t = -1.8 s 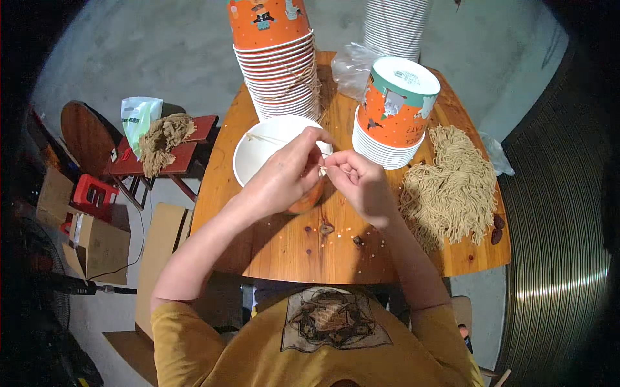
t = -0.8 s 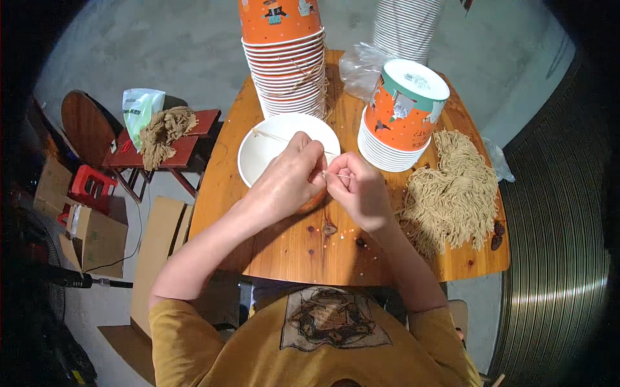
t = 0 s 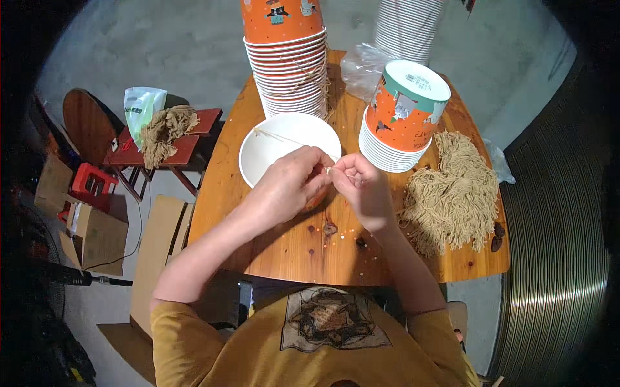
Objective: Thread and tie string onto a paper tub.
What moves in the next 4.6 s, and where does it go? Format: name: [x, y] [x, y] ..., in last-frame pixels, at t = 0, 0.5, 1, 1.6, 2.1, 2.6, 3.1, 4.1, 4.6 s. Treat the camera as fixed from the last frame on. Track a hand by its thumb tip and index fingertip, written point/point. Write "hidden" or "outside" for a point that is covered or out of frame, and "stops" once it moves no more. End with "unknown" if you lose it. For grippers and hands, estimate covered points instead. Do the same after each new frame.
piece of tan string: [296, 143] [331, 158] stops

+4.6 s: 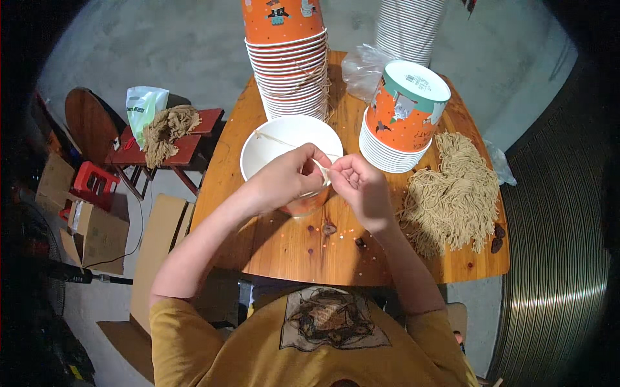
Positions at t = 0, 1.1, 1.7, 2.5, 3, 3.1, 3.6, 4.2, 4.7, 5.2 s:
left hand: [324, 178]/[323, 172] [324, 172]/[325, 169] [322, 171]/[319, 168] [326, 170]/[322, 149] [327, 169]/[319, 147] [327, 169]/[320, 148] [326, 174]/[328, 155] [325, 171]/[323, 170] [328, 169]/[324, 168] [323, 172]/[313, 168]
right hand: [330, 175]/[334, 173] [338, 173]/[340, 173] [332, 176]/[337, 172] [334, 175]/[339, 168] [339, 173]/[339, 165] [338, 174]/[339, 166] [338, 169]/[339, 169] [348, 165]/[347, 164] [339, 173]/[343, 166] [351, 179]/[354, 176]

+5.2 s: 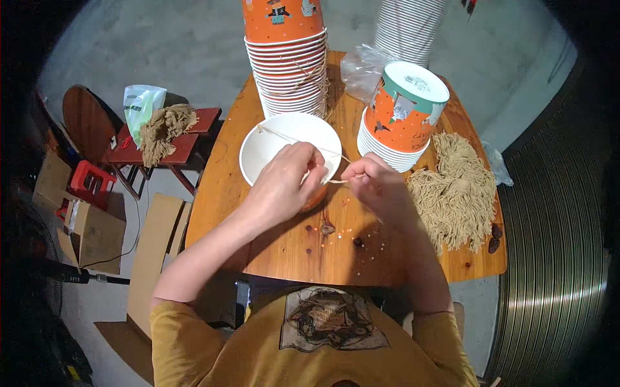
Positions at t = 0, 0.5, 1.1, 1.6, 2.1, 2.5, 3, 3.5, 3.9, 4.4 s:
orange printed paper tub: [291, 160] [292, 159] [293, 162] [291, 153] [280, 62] outside outside [284, 17] stops
orange printed paper tub: [405, 106] [405, 106] [405, 106] [405, 106] [405, 106] [405, 106] [405, 106] [405, 106] [396, 106] [408, 85]
piece of tan string: [337, 155] [311, 150] [302, 145] [308, 145] outside outside [309, 32] hidden hidden hidden
left hand: [322, 172]/[312, 168] [292, 196]/[289, 187] [317, 178]/[317, 179] [309, 193]/[303, 189] [241, 7]/[251, 8] outside outside [268, 88]/[271, 91] [394, 153]/[357, 106] [389, 141]/[364, 105]
right hand: [350, 179]/[353, 177] [329, 164]/[327, 160] [325, 161]/[320, 155] [338, 130]/[331, 125] [408, 27]/[367, 16] outside outside [393, 73]/[410, 74] [407, 94]/[413, 91] [417, 69]/[423, 68]

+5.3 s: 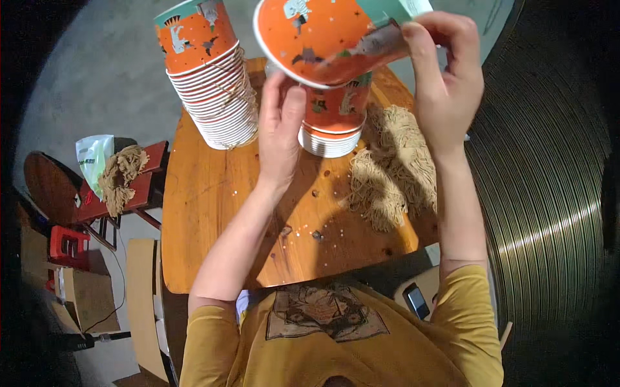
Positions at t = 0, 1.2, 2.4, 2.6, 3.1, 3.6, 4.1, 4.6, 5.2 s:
orange printed paper tub: [334, 34] [238, 159] [238, 159] [238, 159] [238, 156] [236, 156] [235, 160] [233, 160] [239, 162]
piece of tan string: hidden [287, 205] [278, 213] [273, 206] [281, 180] [279, 178] [265, 169] [269, 176] [274, 155]
left hand: [294, 89]/[290, 66] [279, 217]/[289, 213] [270, 215]/[267, 203] [264, 207]/[259, 197] [248, 181]/[246, 169] [251, 179]/[250, 169] [255, 167]/[261, 165] [253, 149]/[253, 153] [267, 157]/[267, 153]
right hand: [411, 31]/[413, 26] [295, 201]/[300, 200] [280, 214]/[280, 213] [281, 207]/[284, 208] [277, 183]/[283, 183] [272, 178]/[279, 178] [267, 172]/[274, 174] [276, 184]/[281, 183] [275, 145]/[277, 150]

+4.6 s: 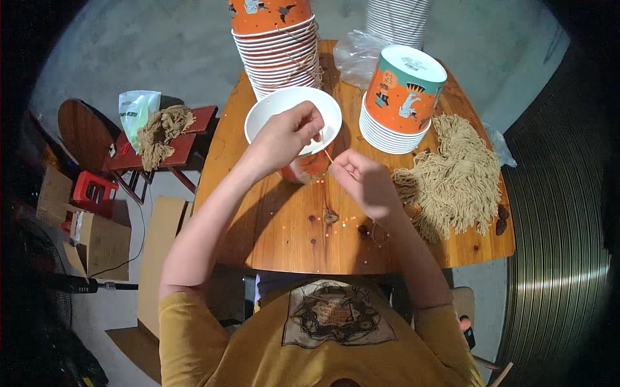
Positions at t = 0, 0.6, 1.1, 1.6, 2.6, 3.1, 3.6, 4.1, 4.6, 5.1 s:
orange printed paper tub: [294, 134] [301, 136] [299, 138] [299, 137] [304, 140] stops
piece of tan string: [329, 158] [340, 136] [334, 136] [335, 137] [349, 135] [348, 139] [349, 145] [348, 143] [347, 146] [352, 156]
left hand: [318, 127]/[317, 131] [331, 138]/[331, 134] [335, 143]/[338, 141] [335, 136]/[337, 139] [341, 142]/[341, 143] [341, 141]/[342, 142] [343, 143]/[344, 138] [343, 147]/[344, 140] [339, 148]/[338, 134] [339, 156]/[344, 137]
right hand: [335, 167]/[340, 168] [345, 126]/[346, 133] [334, 125]/[331, 129] [340, 130]/[336, 129] [346, 142]/[353, 153] [349, 141]/[349, 149] [341, 153]/[340, 155] [356, 142]/[352, 146] [357, 139]/[353, 144] [357, 141]/[349, 150]

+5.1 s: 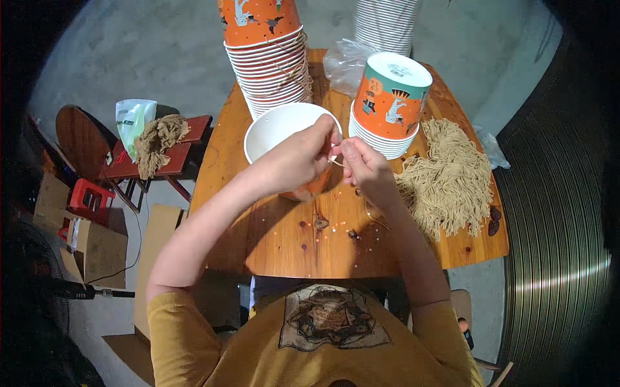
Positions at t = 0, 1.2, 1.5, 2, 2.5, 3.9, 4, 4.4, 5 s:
piece of tan string: [338, 163] [327, 160] stops
left hand: [325, 163]/[329, 144] [324, 163]/[325, 157] [321, 162]/[317, 158] [316, 160]/[314, 156] [317, 162]/[315, 150] [321, 160]/[319, 140] stops
right hand: [343, 148]/[335, 157] [332, 160]/[334, 161] [329, 162]/[334, 162] [327, 164]/[334, 161] [328, 163]/[333, 160] [334, 165]/[338, 160] [333, 164]/[337, 159] stops

